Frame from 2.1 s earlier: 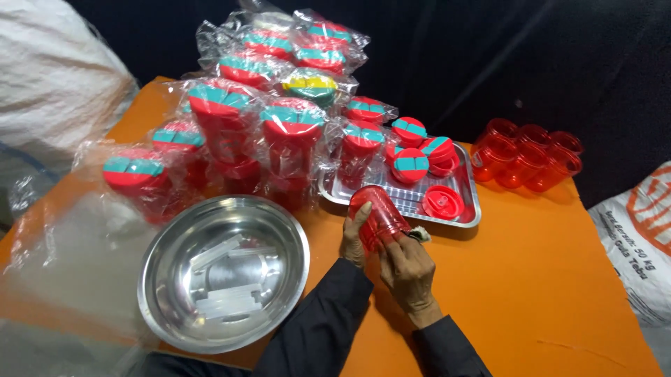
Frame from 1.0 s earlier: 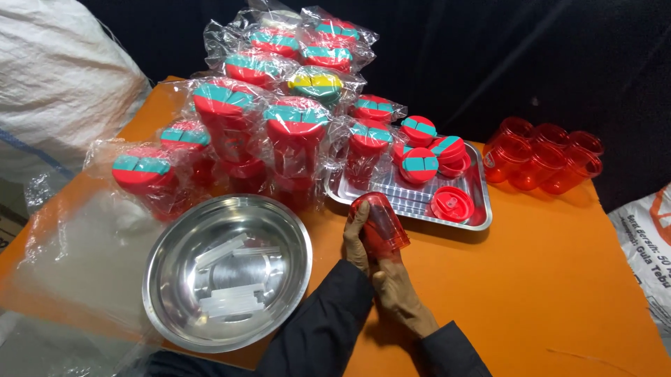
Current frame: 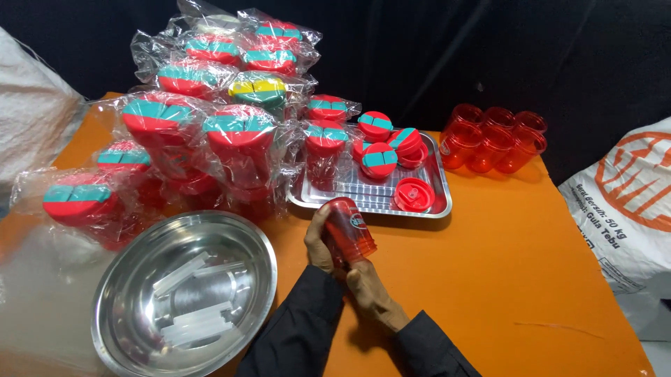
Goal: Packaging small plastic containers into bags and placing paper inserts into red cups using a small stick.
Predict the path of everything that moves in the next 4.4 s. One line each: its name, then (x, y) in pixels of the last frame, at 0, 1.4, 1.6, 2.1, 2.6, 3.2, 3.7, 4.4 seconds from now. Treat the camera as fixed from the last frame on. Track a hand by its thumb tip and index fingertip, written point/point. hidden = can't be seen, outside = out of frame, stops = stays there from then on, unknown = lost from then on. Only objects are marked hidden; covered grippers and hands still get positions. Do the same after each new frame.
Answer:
left hand: (325, 208)/(336, 209) (327, 204)/(327, 210) (322, 209)/(327, 211) (334, 211)/(333, 212) (338, 213)/(331, 209) (335, 216)/(333, 212) (334, 216)/(325, 211) (331, 228)/(330, 208)
right hand: (355, 270)/(327, 231) (318, 275)/(327, 237) (317, 280)/(316, 228) (330, 275)/(331, 214) (326, 274)/(327, 220) (338, 264)/(324, 281) (362, 292)/(358, 286) (317, 250)/(317, 247)

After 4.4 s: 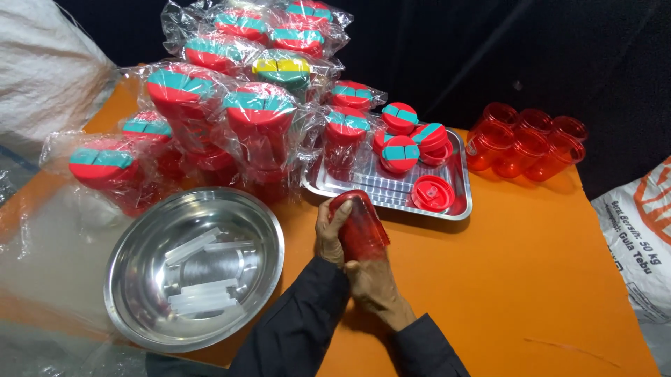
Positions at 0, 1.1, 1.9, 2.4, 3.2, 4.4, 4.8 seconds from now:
translucent red plastic cup: (360, 225) (356, 213) (372, 238) (366, 248) (384, 247) (384, 248) (351, 216)
green and white patterned cloth: hidden (378, 220) (384, 186) (376, 196) (372, 196) (402, 189) (379, 207)
left hand: (348, 220)/(348, 200) (345, 199)/(340, 197) (377, 226)/(382, 212) (376, 229)/(386, 212) (387, 236)/(389, 216) (391, 238)/(393, 222) (344, 205)/(353, 200)
right hand: (331, 240)/(332, 237) (399, 248)/(392, 229) (393, 220)/(382, 201) (383, 232)/(375, 214) (433, 217)/(399, 203) (402, 231)/(400, 204) (361, 266)/(374, 226)

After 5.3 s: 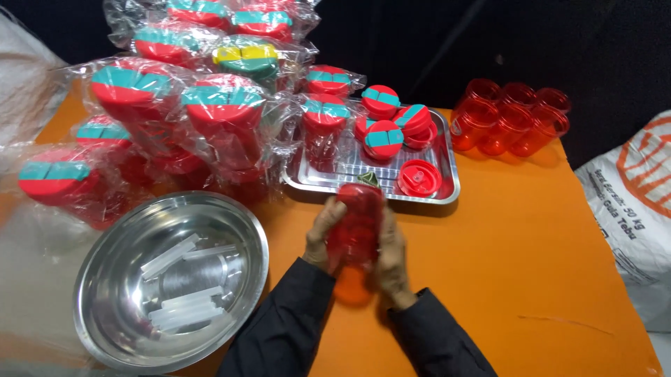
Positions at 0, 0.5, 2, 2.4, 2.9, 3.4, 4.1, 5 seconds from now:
translucent red plastic cup: (355, 225) (361, 236) (372, 235) (338, 204) (338, 205) (363, 215) (402, 218) (414, 221)
green and white patterned cloth: (369, 180) (386, 182) (404, 185) (380, 230) (353, 273) (366, 281) (366, 281) (373, 290)
left hand: (346, 206)/(354, 197) (372, 231)/(372, 208) (377, 232)/(377, 210) (324, 196)/(327, 176) (320, 193)/(327, 181) (346, 200)/(351, 194) (366, 211)/(365, 212) (365, 281)/(375, 271)
right hand: (389, 223)/(376, 194) (371, 225)/(374, 195) (400, 209)/(387, 196) (377, 209)/(366, 219) (341, 246)/(355, 221) (346, 237)/(385, 195) (387, 236)/(417, 199) (434, 255)/(438, 225)

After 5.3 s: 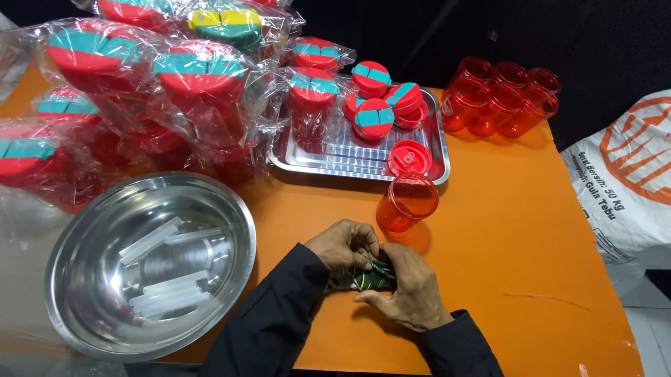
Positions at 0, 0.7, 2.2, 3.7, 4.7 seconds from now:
translucent red plastic cup: (406, 203) (406, 203) (429, 212) stops
green and white patterned cloth: (367, 275) (428, 265) (482, 252) stops
red lid with teal flaps: (410, 159) (410, 159) (410, 159) (402, 147) (329, 206)
left hand: (371, 267)/(376, 255) (369, 249)/(370, 240) (379, 235)/(388, 210) (376, 200)/(366, 171) (327, 198)/(333, 195)
right hand: (358, 293)/(379, 250) (445, 273)/(451, 270) (406, 234)/(441, 202) (386, 159)/(409, 133) (332, 248)/(356, 210)

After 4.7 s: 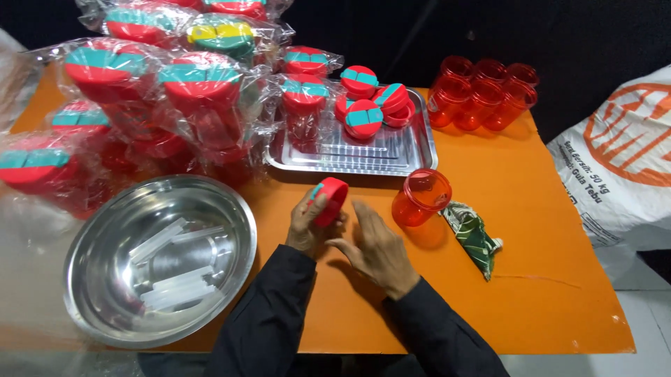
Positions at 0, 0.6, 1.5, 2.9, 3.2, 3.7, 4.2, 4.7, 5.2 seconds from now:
green and white patterned cloth: (472, 238) (445, 235) (335, 200) (322, 189) (321, 181) (326, 182) (295, 188) (302, 183) (312, 181)
red lid with teal flaps: (328, 201) (316, 185) (324, 188) (325, 219) (313, 206) (323, 211) (313, 205) (304, 198) (323, 214)
left hand: (325, 194)/(331, 191) (309, 189)/(313, 178) (317, 187)/(319, 176) (316, 194)/(331, 204) (288, 177)/(315, 196) (301, 181)/(322, 186) (309, 181)/(330, 180) (293, 182)/(301, 176) (318, 187)/(326, 214)
right hand: (332, 240)/(353, 203) (445, 255)/(452, 238) (350, 185)/(343, 167) (335, 179)/(321, 178) (334, 187)/(331, 172) (338, 176)/(324, 169) (307, 201)/(301, 178) (303, 215)/(312, 179) (326, 187)/(318, 176)

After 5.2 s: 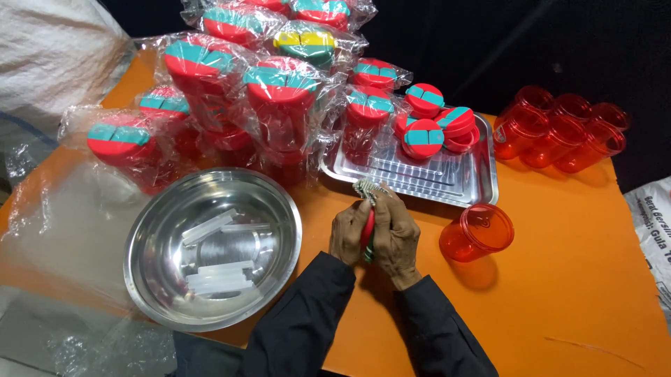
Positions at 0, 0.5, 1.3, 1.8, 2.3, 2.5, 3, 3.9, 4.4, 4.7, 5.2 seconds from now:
green and white patterned cloth: (367, 195) (375, 185) (378, 186) (358, 194) (372, 190) (352, 194) (380, 194) (370, 221) (367, 239) (372, 257) (445, 303)
red lid with teal flaps: (367, 227) (374, 216) (365, 212) (359, 209) (354, 206) (357, 210) (365, 221) (365, 211) (362, 204) (366, 209) (389, 228)
left hand: (368, 199)/(370, 228) (365, 198)/(380, 203) (353, 184)/(369, 193) (371, 206)/(375, 209) (332, 183)/(349, 182) (340, 180)/(351, 178) (356, 192)/(371, 191) (364, 197)/(379, 204) (361, 191)/(351, 184) (385, 212)/(359, 188) (406, 245)/(389, 206)
right hand: (378, 202)/(371, 190) (392, 196)/(372, 204) (392, 197)/(378, 204) (363, 209)/(359, 190) (381, 208)/(377, 196) (349, 222)/(353, 198) (397, 196)/(382, 213) (386, 199)/(377, 188) (379, 216)/(365, 204) (375, 234)/(366, 238) (467, 299)/(465, 285)

